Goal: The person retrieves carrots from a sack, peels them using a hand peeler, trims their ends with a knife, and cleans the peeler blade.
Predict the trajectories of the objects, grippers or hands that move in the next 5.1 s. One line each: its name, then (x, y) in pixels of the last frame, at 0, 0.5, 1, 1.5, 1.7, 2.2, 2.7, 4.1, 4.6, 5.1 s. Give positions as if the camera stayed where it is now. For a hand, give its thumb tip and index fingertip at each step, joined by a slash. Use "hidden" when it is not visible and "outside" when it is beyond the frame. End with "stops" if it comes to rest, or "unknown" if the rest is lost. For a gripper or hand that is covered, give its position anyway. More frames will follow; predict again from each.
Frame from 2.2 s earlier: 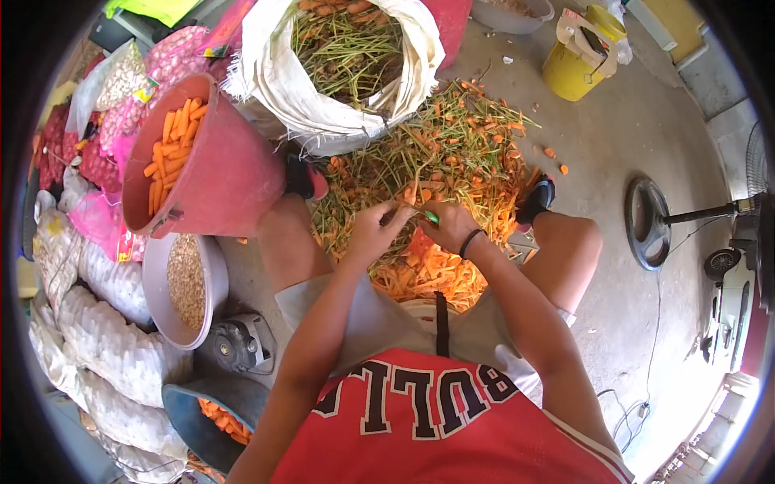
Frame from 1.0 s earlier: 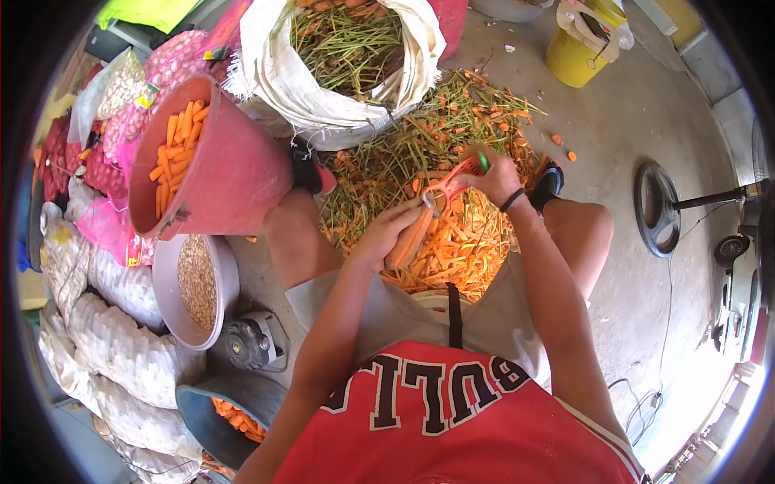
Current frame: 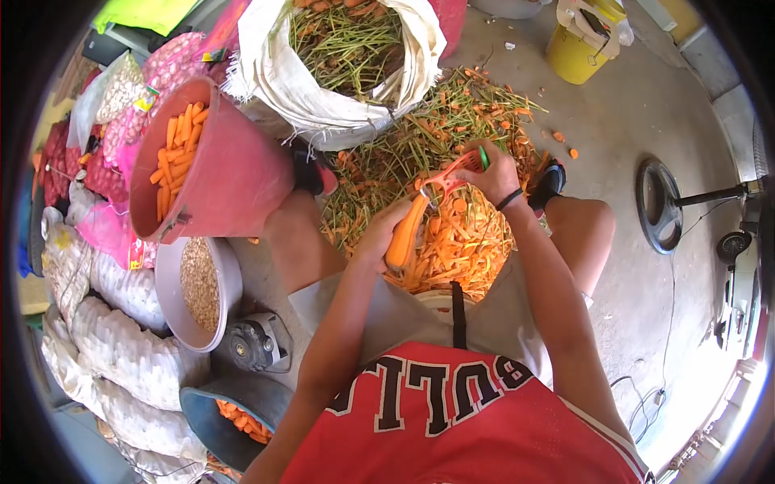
tapered orange carrot: (406, 232) (404, 234) (403, 229) (407, 224) (411, 241) (401, 220) (401, 223) (403, 229) (412, 235) (393, 204)
salmon-orange plastic peeler: (452, 175) (449, 177) (454, 172) (424, 232) (443, 184) (422, 227) (440, 189) (445, 184) (455, 180) (427, 221)
green-handled knife: (482, 156) (479, 159) (487, 156) (446, 202) (472, 163) (446, 202) (472, 171) (476, 167) (477, 163) (439, 196)
left hand: (408, 203)/(421, 201) (404, 203)/(416, 203) (403, 204)/(415, 200) (403, 204)/(413, 192) (410, 211)/(421, 203) (399, 195)/(412, 188) (400, 199)/(410, 189) (402, 198)/(412, 190) (419, 207)/(421, 188) (390, 199)/(393, 184)
right hand: (451, 177)/(468, 150) (451, 177)/(468, 147) (456, 174)/(472, 149) (427, 231)/(434, 192) (448, 184)/(462, 155) (424, 230)/(430, 191) (441, 196)/(454, 162) (441, 189)/(459, 159) (457, 176)/(466, 157) (433, 198)/(433, 188)

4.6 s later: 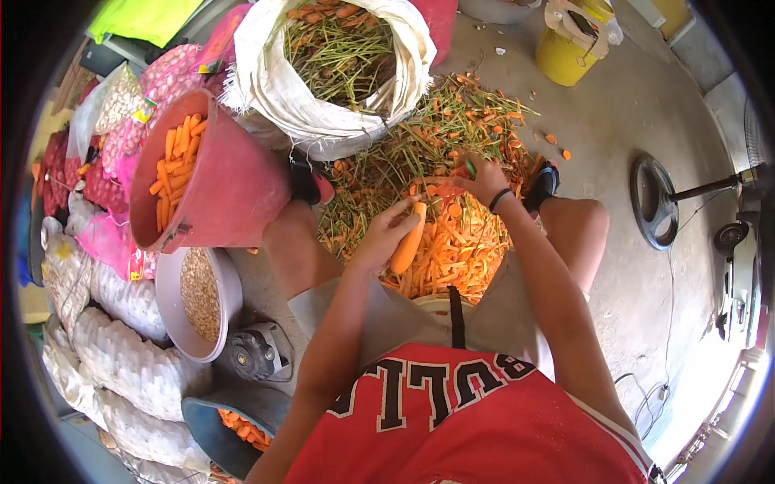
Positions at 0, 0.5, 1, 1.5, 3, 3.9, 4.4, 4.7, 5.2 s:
tapered orange carrot: (408, 240) (389, 209) (405, 211) (283, 167) hidden hidden hidden hidden hidden
salmon-orange plastic peeler: (448, 185) (422, 225) (427, 238) (431, 242) (325, 242) (314, 227) (311, 237) (312, 239) (318, 199)
green-handled knife: (470, 167) (433, 201) (428, 209) (445, 227) (433, 274) (425, 238) (422, 250) (421, 255) (474, 235)
left hand: (413, 212)/(416, 194) (386, 205)/(388, 190) (416, 214)/(414, 214) (257, 167)/(282, 149) (307, 223)/(350, 229) (267, 225)/(340, 203) (256, 239)/(334, 212) (260, 245)/(337, 217) (300, 189)/(347, 185)
right hand: (450, 181)/(458, 162) (427, 203)/(427, 193) (429, 213)/(431, 206) (445, 235)/(447, 232) (394, 259)/(399, 272) (424, 247)/(431, 249) (418, 260)/(431, 263) (416, 265)/(427, 272) (502, 174)/(478, 180)

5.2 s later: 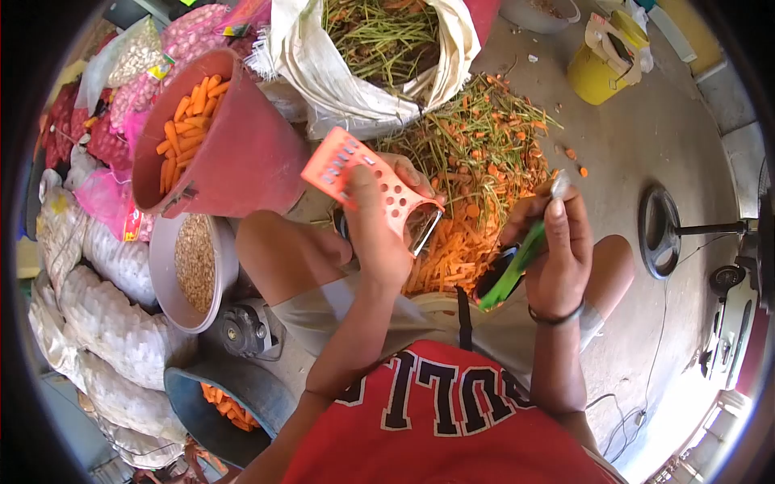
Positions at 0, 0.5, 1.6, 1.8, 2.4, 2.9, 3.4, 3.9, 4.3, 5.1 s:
short thick carrot: hidden hidden (385, 25) (380, 92) (428, 192) (416, 203) (414, 210) (411, 211) (415, 215) (415, 222)
salmon-orange plastic peeler: (369, 185) (472, 157) (479, 172) (473, 194) (445, 227) (433, 211) (469, 176) (464, 180) (479, 164) (466, 175)
green-handled knife: (526, 248) (518, 146) (496, 155) (486, 172) (452, 196) (468, 185) (505, 160) (501, 165) (515, 151) (501, 159)
left hand: (354, 171)/(402, 174) (471, 178)/(450, 154) (380, 22)/(375, 20) (373, 87)/(371, 87) (432, 194)/(429, 189) (412, 177)/(427, 172) (414, 185)/(430, 179) (411, 183)/(428, 180) (416, 187)/(430, 183) (420, 191)/(430, 186)
right hand: (564, 194)/(537, 194) (495, 153)/(492, 148) (492, 160)/(490, 148) (482, 176)/(479, 161) (448, 199)/(451, 189) (438, 209)/(454, 173) (468, 178)/(485, 151) (462, 181)/(482, 154) (477, 164)/(497, 142) (466, 177)/(487, 149)

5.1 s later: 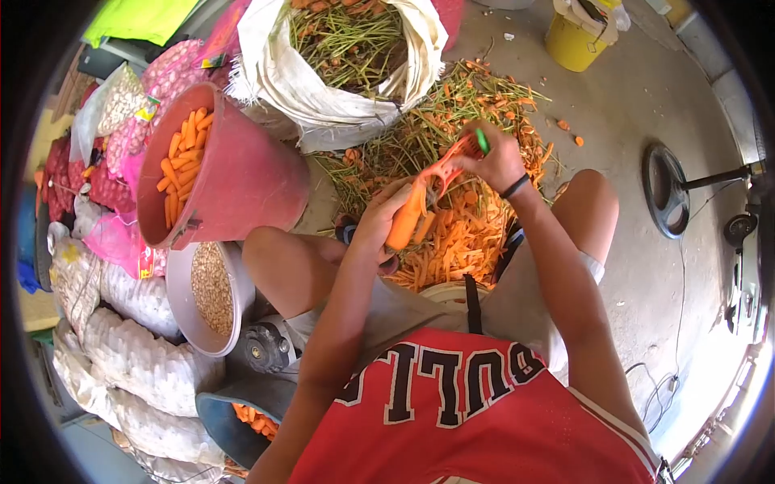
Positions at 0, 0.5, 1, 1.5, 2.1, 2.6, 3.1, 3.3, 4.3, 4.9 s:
short thick carrot: (406, 217) (404, 215) (404, 219) (390, 201) (394, 202) (394, 201) (397, 204) (402, 214) (409, 209) (406, 215)
salmon-orange plastic peeler: (449, 162) (453, 160) (449, 164) (436, 177) (419, 203) (417, 206) (415, 213) (451, 157) (454, 157) (454, 174)
green-handled knife: (481, 140) (485, 137) (483, 140) (474, 152) (457, 176) (451, 183) (449, 186) (486, 139) (488, 134) (474, 148)
left hand: (406, 185)/(415, 179) (407, 182)/(419, 177) (407, 186)/(416, 179) (385, 173)/(396, 169) (388, 174)/(400, 172) (386, 170)/(396, 167) (390, 172)/(400, 169) (398, 183)/(414, 181) (408, 177)/(419, 177) (422, 193)/(418, 190)
right hand: (449, 164)/(465, 133) (451, 159)/(469, 129) (447, 165)/(463, 130) (435, 176)/(452, 142) (425, 204)/(437, 165) (423, 208)/(433, 169) (422, 213)/(428, 174) (449, 158)/(469, 122) (453, 155)/(475, 126) (458, 166)/(469, 147)

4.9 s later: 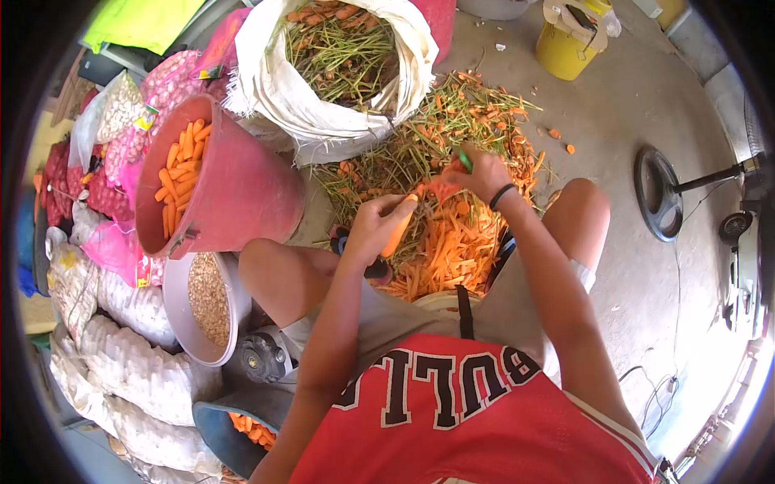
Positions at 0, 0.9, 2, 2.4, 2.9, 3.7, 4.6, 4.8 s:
short thick carrot: (397, 226) (406, 204) hidden hidden hidden hidden hidden hidden
long orange carrot: hidden hidden hidden hidden (326, 98) (419, 201) (412, 198) (392, 216)
salmon-orange plastic peeler: (444, 185) (430, 231) (442, 246) (439, 236) (440, 235) (463, 232) (433, 237) (436, 218)
green-handled knife: (464, 160) (435, 203) (439, 218) (434, 210) (436, 206) (460, 205) (441, 204) (448, 196)
left hand: (413, 205)/(409, 202) (418, 208)/(416, 203) (333, 73)/(329, 71) (332, 71)/(324, 72) (301, 104)/(314, 113) (430, 210)/(424, 196) (417, 204)/(417, 205) (389, 195)/(391, 183)
right hand: (448, 178)/(458, 159) (434, 208)/(435, 198) (441, 226)/(442, 220) (436, 216)/(438, 213) (440, 216)/(439, 205) (457, 210)/(459, 202) (438, 212)/(440, 202) (435, 221)/(439, 196)

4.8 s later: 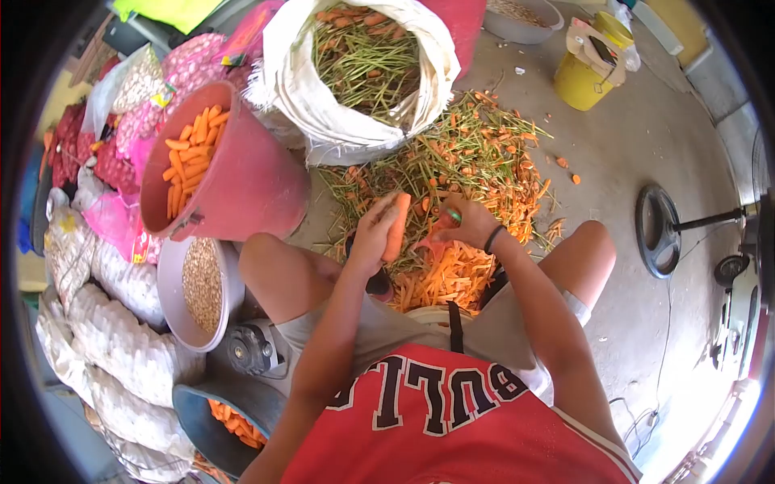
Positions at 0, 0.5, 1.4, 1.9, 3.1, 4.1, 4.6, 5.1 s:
long orange carrot: (396, 227) (406, 246) (401, 244) (397, 240) (397, 244) (399, 253) (408, 240) (407, 217)
salmon-orange plastic peeler: (438, 235) (461, 189) (451, 197) (430, 227) (431, 229) (449, 197) (454, 202) (427, 240)
green-handled knife: (453, 214) (494, 175) (486, 184) (462, 208) (460, 215) (480, 181) (478, 187) (445, 218)
left hand: (396, 207)/(399, 195) (409, 222)/(417, 212) (406, 218)/(416, 211) (395, 212)/(407, 206) (397, 219)/(411, 219) (403, 224)/(413, 224) (408, 202)/(424, 198) (413, 213)/(415, 198)
right hand: (437, 237)/(444, 213) (462, 190)/(477, 168) (452, 202)/(467, 177) (431, 226)/(443, 195) (430, 230)/(442, 200) (446, 201)/(461, 178) (455, 197)/(474, 182) (439, 219)/(439, 206)

